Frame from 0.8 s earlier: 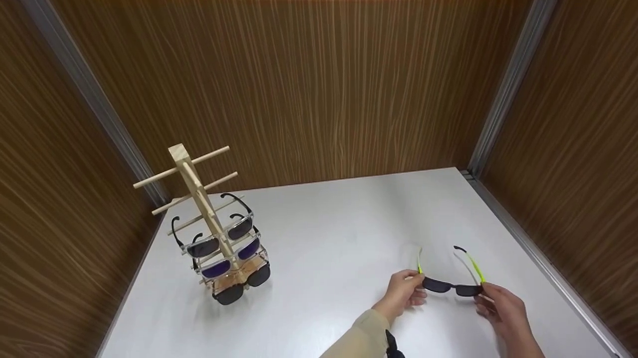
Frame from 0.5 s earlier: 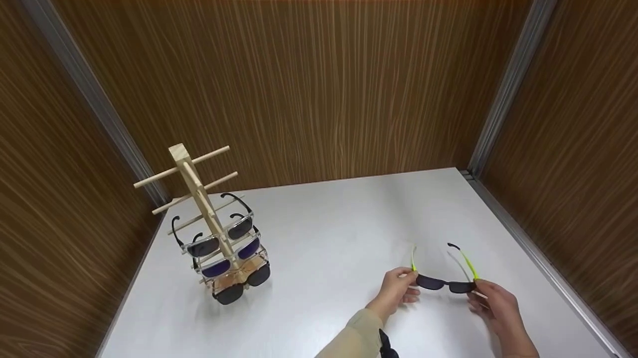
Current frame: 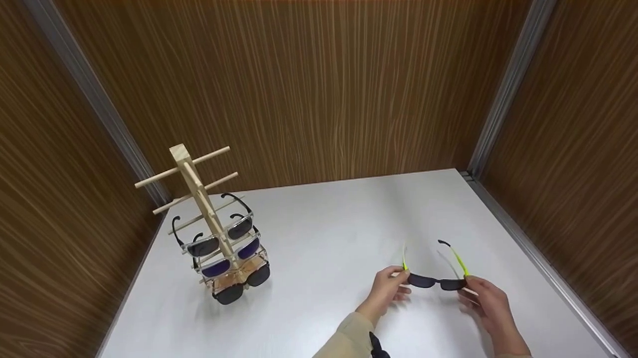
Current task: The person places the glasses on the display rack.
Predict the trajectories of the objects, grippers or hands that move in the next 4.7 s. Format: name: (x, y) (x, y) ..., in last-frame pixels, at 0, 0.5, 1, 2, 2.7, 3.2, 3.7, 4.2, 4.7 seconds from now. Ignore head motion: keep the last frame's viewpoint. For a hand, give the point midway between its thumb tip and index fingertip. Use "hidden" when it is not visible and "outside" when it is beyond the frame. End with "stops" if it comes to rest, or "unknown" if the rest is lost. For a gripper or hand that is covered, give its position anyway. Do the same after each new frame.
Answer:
sunglasses with neon green arms: (438, 281) (427, 279) (414, 273) (385, 270) (370, 266) (361, 262) (353, 262) (339, 261) (327, 253)
left hand: (414, 268) (402, 267) (390, 261) (361, 258) (346, 257) (336, 254) (327, 255) (313, 255) (298, 249)
right hand: (468, 275) (458, 270) (447, 264) (417, 260) (401, 256) (392, 250) (384, 249) (371, 245) (359, 235)

